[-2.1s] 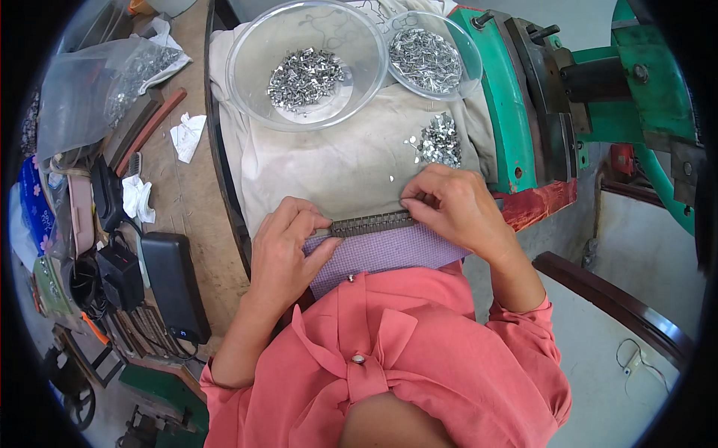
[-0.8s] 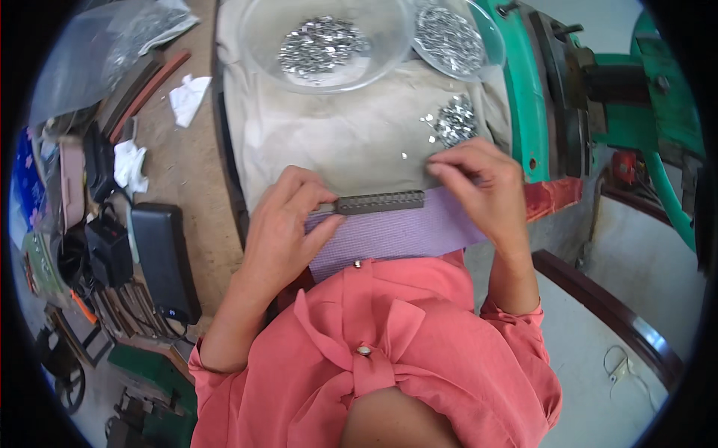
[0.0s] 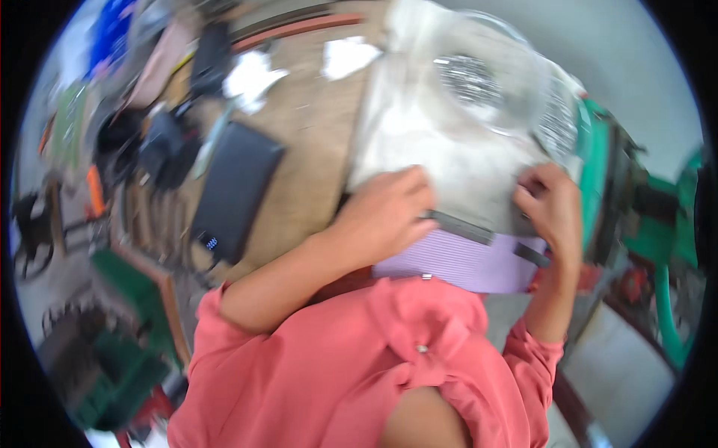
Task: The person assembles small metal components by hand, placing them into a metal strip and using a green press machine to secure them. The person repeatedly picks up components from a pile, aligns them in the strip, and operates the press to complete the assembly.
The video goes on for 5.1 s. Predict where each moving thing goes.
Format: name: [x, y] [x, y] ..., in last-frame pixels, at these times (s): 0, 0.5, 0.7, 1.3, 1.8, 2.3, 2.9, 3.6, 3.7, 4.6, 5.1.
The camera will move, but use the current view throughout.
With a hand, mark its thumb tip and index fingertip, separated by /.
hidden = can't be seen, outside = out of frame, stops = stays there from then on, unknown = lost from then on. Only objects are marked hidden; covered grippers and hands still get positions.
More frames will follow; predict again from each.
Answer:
flat metal cover bar: [532, 255] [532, 255] [532, 255] hidden hidden [524, 254] [486, 236] [491, 226] [491, 225] [471, 227] [467, 230]
small silver metal component: hidden [527, 207] [519, 213] [496, 236] [480, 234] hidden hidden hidden hidden hidden hidden
left hand: [427, 230]/[424, 210] [408, 225]/[415, 203] [406, 224]/[413, 203] [406, 229]/[410, 204] [405, 228]/[408, 204] [403, 215]/[406, 200] [407, 201]/[396, 200] [411, 222]/[405, 205] [411, 223]/[404, 207] [408, 211]/[398, 211] [411, 218]/[402, 214]
right hand: [521, 191]/[526, 183] [528, 201]/[532, 204] [521, 213]/[527, 218] [501, 238]/[500, 233] [487, 237]/[489, 233] [522, 272]/[538, 256] [488, 251]/[499, 234] [492, 244]/[504, 229] [492, 244]/[504, 227] [473, 245]/[484, 226] [466, 251]/[477, 229]

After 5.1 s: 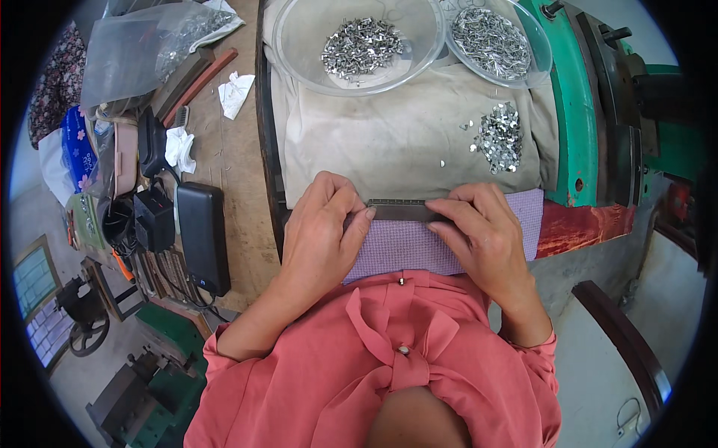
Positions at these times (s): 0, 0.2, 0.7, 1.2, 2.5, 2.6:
slotted dark metal strip: [406, 203] [412, 204] [426, 224] [626, 191] [605, 157] [605, 157]
flat metal cover bar: [408, 212] [413, 213] [419, 220] [633, 195] [610, 158] [610, 158]
left hand: [364, 212]/[353, 211] [363, 214]/[351, 212] [370, 227]/[378, 208] [614, 154]/[631, 151] [583, 181]/[621, 185] [582, 181]/[621, 186]
right hand: [439, 229]/[439, 201] [452, 222]/[463, 191] [455, 238]/[470, 219] [625, 228]/[639, 226] [627, 151]/[617, 145] [627, 151]/[616, 145]

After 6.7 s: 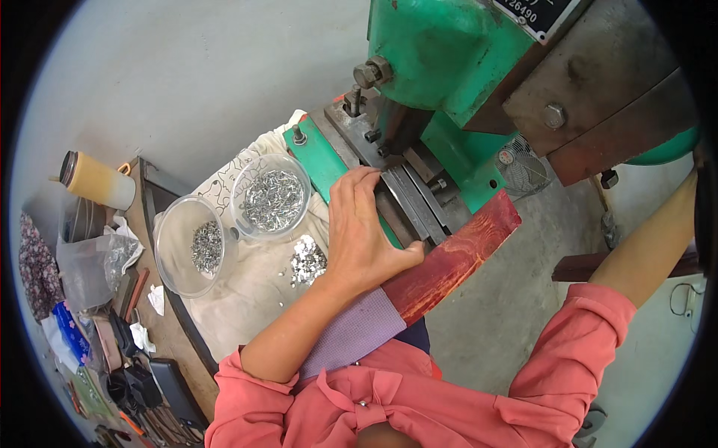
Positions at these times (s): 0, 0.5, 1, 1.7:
slotted dark metal strip: [413, 205] [436, 183] [455, 166] [432, 195]
flat metal cover bar: [415, 203] [438, 180] [455, 163] [435, 192]
left hand: [407, 238]/[379, 172] [444, 226]/[398, 155] [456, 218]/[413, 149] [424, 192]/[398, 161]

